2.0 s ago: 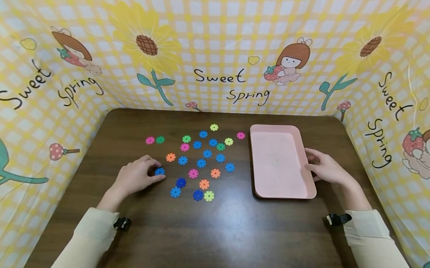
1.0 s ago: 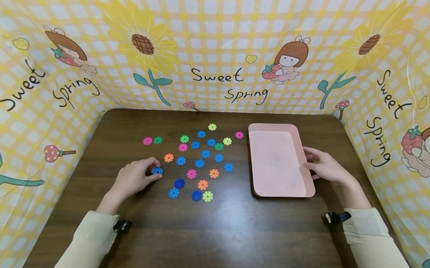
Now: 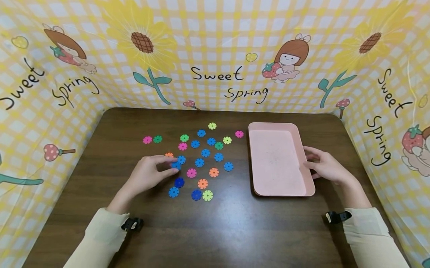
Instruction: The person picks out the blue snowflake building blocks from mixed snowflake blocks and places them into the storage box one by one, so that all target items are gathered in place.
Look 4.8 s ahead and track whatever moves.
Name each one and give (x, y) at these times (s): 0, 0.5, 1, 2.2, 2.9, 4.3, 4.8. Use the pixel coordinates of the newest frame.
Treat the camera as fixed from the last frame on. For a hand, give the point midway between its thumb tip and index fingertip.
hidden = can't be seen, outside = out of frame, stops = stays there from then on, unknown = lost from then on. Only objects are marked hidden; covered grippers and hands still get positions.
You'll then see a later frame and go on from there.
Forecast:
blue snowflake block: (175, 165) (202, 159) (234, 158) (265, 175) stops
left hand: (172, 165) (196, 160) (229, 158) (259, 174) (256, 174) (178, 182) (166, 191)

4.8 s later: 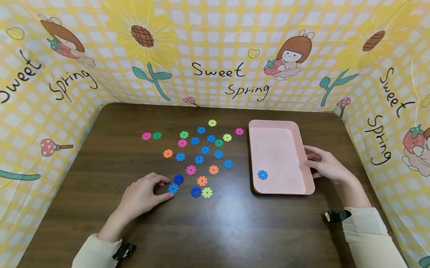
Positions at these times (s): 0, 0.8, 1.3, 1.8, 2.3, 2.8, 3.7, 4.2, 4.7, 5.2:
blue snowflake block: (173, 188) (173, 187) (174, 188) (175, 187) (186, 179) (209, 168) (256, 158) (262, 160) stops
left hand: (166, 188) (168, 188) (168, 188) (170, 187) (181, 179) (203, 169) (249, 158) (257, 160) stops

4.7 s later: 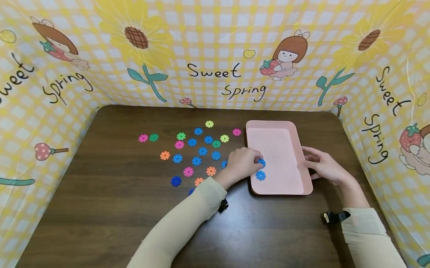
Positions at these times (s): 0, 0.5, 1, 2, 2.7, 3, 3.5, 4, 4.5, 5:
blue snowflake block: (177, 159) (177, 159) (177, 159) (177, 159) (176, 158) (177, 159) (176, 158) (185, 153) (207, 148) (232, 146)
left hand: (255, 161) (255, 162) (243, 159) (177, 156) (172, 159) (171, 159) (171, 158) (180, 153) (201, 148) (226, 146)

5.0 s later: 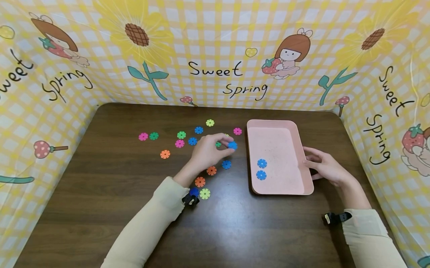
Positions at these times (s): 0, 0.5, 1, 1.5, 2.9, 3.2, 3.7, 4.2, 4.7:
blue snowflake block: (232, 145) (256, 148) (261, 150) stops
left hand: (227, 145) (250, 147) (255, 150) (255, 149) (214, 149) (201, 151) (192, 158) stops

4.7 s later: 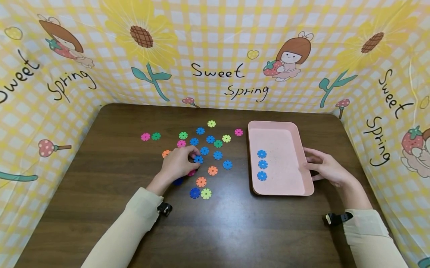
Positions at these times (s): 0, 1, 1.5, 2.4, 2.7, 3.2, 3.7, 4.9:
blue snowflake block: (198, 159) (215, 152) (243, 145) (261, 143) (261, 144) stops
left hand: (194, 160) (209, 151) (237, 145) (256, 142) (256, 143) (255, 140) (238, 137) (200, 151)

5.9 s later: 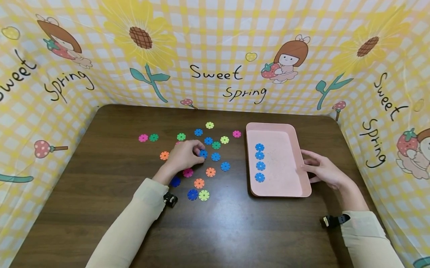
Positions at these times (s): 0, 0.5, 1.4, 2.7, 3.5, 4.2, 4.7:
blue snowflake block: (203, 153) (216, 149) (255, 135) (260, 139) stops
left hand: (198, 154) (210, 149) (249, 135) (253, 136) (230, 146) (222, 165) (221, 166)

